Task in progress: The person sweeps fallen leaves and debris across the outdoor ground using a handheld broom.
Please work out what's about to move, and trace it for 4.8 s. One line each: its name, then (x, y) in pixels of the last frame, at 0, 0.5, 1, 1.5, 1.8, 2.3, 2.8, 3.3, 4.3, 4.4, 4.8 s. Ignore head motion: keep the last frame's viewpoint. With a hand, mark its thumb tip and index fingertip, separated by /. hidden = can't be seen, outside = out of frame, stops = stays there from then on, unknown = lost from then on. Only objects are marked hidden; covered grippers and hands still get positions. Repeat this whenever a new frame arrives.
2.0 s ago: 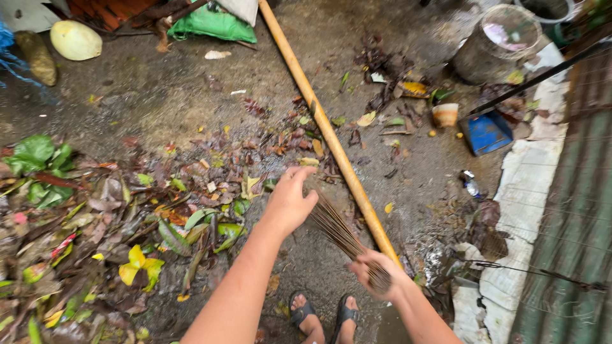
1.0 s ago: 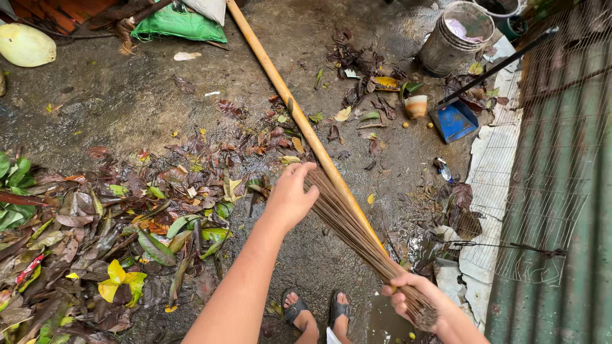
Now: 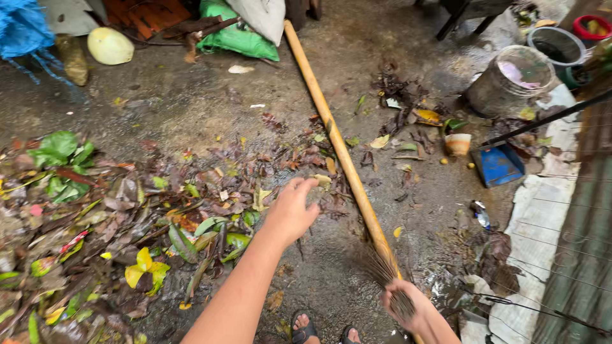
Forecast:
brown stick broom: (386, 279) (365, 248) (335, 207) (387, 192) (345, 187) (394, 158) (379, 138) (353, 145) (345, 153) (349, 155) (315, 216)
left hand: (315, 207)/(314, 183) (307, 190)/(307, 166) (303, 171)/(303, 146) (317, 143)/(314, 118) (316, 134)/(310, 109) (329, 104)/(318, 88) (335, 110)/(320, 96) (341, 127)/(327, 111) (262, 201)/(234, 190) (260, 207)/(231, 196) (256, 288)/(227, 274)
right hand: (385, 282)/(390, 285) (391, 286)/(377, 266) (337, 217)/(335, 220) (398, 209)/(392, 195) (352, 199)/(353, 201) (402, 165)/(400, 166) (408, 133)/(394, 144) (361, 146)/(356, 156) (377, 138)/(378, 148) (384, 143)/(381, 153) (304, 205)/(305, 206)

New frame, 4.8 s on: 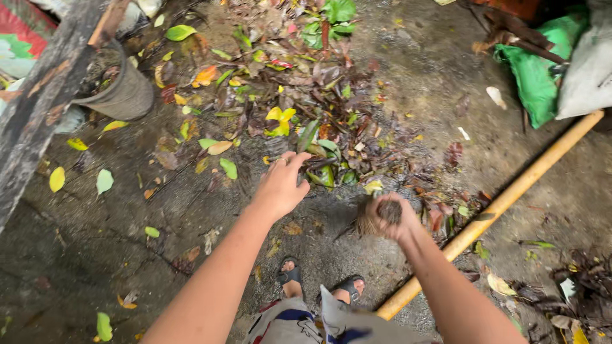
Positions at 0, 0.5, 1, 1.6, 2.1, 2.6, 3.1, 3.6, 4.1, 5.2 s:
brown stick broom: (379, 215) (312, 201) (242, 245) (268, 260) (275, 226) (263, 320) (277, 205) outside (183, 337) (228, 335)
left hand: (305, 184)/(306, 156) (236, 195)/(233, 169) (212, 224)/(203, 198) (233, 247)/(215, 226) (216, 282)/(195, 260) (218, 300)/(199, 279) (216, 281)/(194, 263) (165, 338)/(137, 320) outside outside/(129, 328)
right hand: (385, 199)/(383, 202) (326, 202)/(316, 211) (249, 240)/(256, 244) (272, 257)/(280, 257) (291, 219)/(295, 218) (273, 316)/(279, 316) (291, 225)/(288, 213) outside outside (231, 321)/(240, 327)

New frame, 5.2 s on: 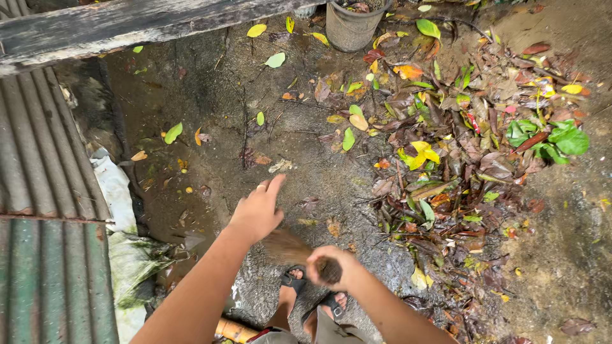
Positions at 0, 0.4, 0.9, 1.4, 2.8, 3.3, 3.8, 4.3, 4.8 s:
brown stick broom: (301, 256) (401, 207) (354, 225) (333, 257) (327, 220) (389, 215) (373, 236) (400, 237) (458, 220)
left hand: (278, 214)/(280, 177) (306, 208)/(309, 173) (292, 214)/(294, 181) (321, 218)/(321, 184) (301, 207)/(303, 177) (314, 209)/(317, 176) (325, 216)/(331, 185) (348, 211)/(356, 179) (352, 207)/(360, 174)
right hand: (314, 251)/(311, 262) (386, 239)/(388, 242) (368, 231)/(370, 237) (342, 259)/(344, 268) (328, 234)/(332, 239) (389, 222)/(390, 226) (392, 244)/(392, 251) (418, 257)/(417, 261) (441, 240)/(446, 245)

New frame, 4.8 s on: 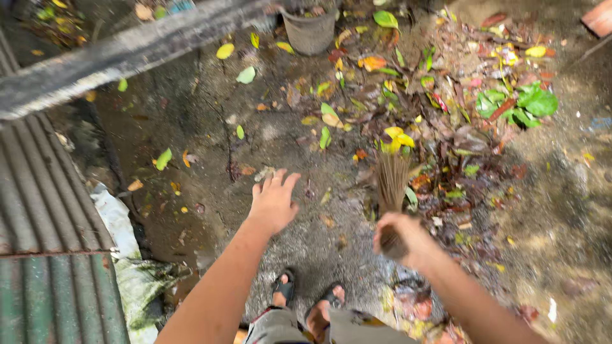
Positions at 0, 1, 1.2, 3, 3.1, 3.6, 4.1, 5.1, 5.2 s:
brown stick broom: (391, 201) (187, 127) (186, 139) (219, 110) (247, 95) (208, 130) (219, 111) (213, 121) (242, 120)
left hand: (293, 206)/(296, 176) (161, 103)/(164, 70) (156, 103)/(162, 73) (159, 110)/(170, 86) (161, 110)/(173, 88) (173, 103)/(182, 80) stops
right hand: (379, 222)/(384, 226) (199, 132)/(202, 139) (194, 138)/(198, 143) (232, 112)/(236, 118) (254, 100)/(259, 106) (221, 127)/(228, 137) (220, 120)/(231, 120) (222, 124)/(226, 132) (245, 126)/(254, 133)

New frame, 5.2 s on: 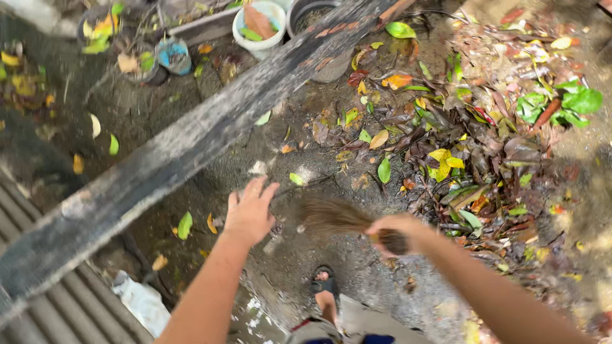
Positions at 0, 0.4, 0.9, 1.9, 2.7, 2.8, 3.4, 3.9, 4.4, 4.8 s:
brown stick broom: (356, 221) (368, 219) (327, 227) (304, 231) (363, 232) (385, 235) (353, 229) (358, 233) (377, 216) (351, 259)
left hand: (268, 217)/(275, 184) (293, 221)/(301, 182) (333, 230)/(328, 231) (327, 231)/(324, 232) (387, 233)/(376, 238) (398, 232)/(388, 236) (379, 227)/(374, 226) (373, 224)/(354, 228) (387, 209)/(380, 207) (359, 243)/(350, 250)
right hand: (369, 232)/(373, 234) (376, 238)/(381, 221) (348, 239)/(351, 241) (314, 244)/(313, 246) (385, 250)/(383, 252) (399, 250)/(397, 249) (385, 239)/(385, 245) (389, 252)/(384, 237) (396, 239)/(393, 225) (385, 270)/(378, 258)

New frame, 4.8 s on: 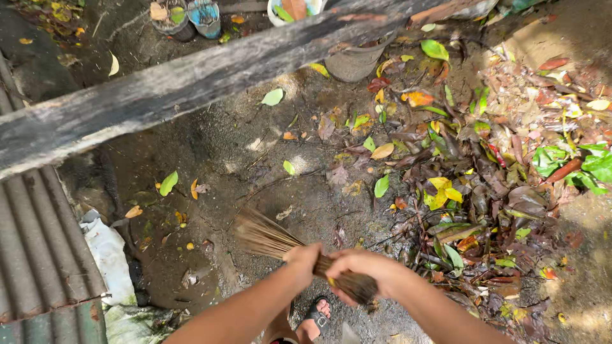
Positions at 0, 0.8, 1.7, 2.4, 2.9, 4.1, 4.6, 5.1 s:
brown stick broom: (304, 256) (317, 244) (184, 176) (129, 188) (73, 213) (159, 184) (138, 230) (189, 182)
left hand: (320, 245)/(310, 250) (338, 234)/(334, 236) (179, 192)/(164, 173) (1, 213)/outside outside (30, 220)/(31, 177) (48, 233)/(42, 184) (46, 257)/(41, 210)
right hand: (329, 273)/(329, 262) (336, 255)/(336, 259) (197, 193)/(206, 176) (140, 186)/(144, 182) (103, 232)/(98, 215) (183, 187)/(188, 180) (154, 230)/(166, 225) (188, 197)/(197, 199)

